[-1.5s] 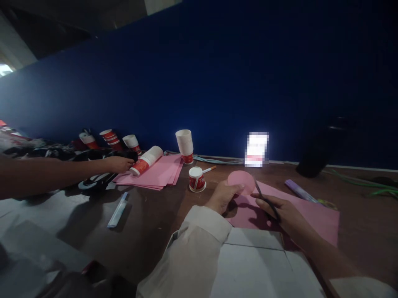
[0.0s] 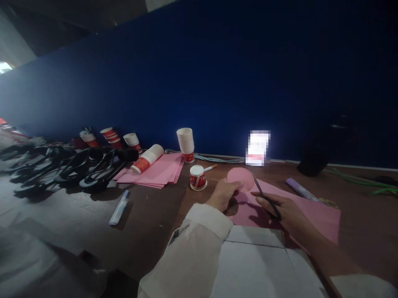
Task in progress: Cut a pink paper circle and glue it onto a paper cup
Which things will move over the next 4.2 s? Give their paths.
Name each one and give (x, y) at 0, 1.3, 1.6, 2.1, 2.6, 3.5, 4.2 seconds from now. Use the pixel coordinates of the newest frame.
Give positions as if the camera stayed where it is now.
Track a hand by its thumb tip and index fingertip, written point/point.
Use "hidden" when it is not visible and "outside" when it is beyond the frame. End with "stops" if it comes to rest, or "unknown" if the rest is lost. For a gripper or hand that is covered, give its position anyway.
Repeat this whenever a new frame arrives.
pink paper circle: (241, 180) (240, 179) (235, 176) (236, 176) (236, 173) (233, 173) (237, 176)
black-handled scissors: (264, 196) (262, 195) (263, 196) (263, 196) (263, 196) (263, 195) (209, 262)
left hand: (246, 181)/(240, 184) (247, 179)/(239, 183) (241, 176)/(234, 180) (243, 179)/(236, 182) (242, 177)/(235, 178) (241, 178)/(233, 178) (246, 179)/(237, 182)
right hand: (255, 196)/(252, 193) (254, 195)/(252, 194) (254, 196)/(252, 194) (254, 196)/(251, 194) (253, 197)/(251, 194) (255, 194)/(252, 191) (209, 297)/(214, 264)

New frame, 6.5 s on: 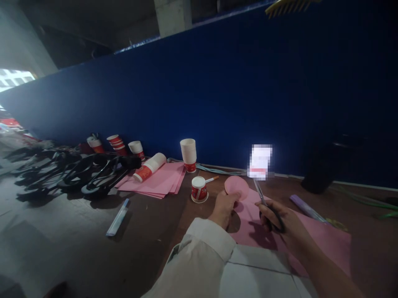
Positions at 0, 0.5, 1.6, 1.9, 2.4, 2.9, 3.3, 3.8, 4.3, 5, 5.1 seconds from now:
pink paper circle: (237, 188) (240, 186) (251, 195) (257, 204) (257, 195) (244, 189) (241, 188) stops
black-handled scissors: (264, 204) (265, 205) (278, 201) (281, 201) (275, 201) (263, 203) (261, 204) stops
left hand: (244, 192)/(238, 191) (247, 193)/(240, 192) (255, 200)/(250, 197) (261, 209)/(255, 204) (260, 199)/(251, 200) (251, 193)/(244, 194) (249, 191)/(243, 189) (250, 192)/(243, 192) stops
right hand: (257, 203)/(257, 207) (257, 203)/(257, 209) (265, 200)/(265, 194) (264, 203)/(267, 194) (260, 203)/(264, 202) (255, 202)/(252, 202) (253, 205)/(250, 200) (251, 205)/(249, 201) stops

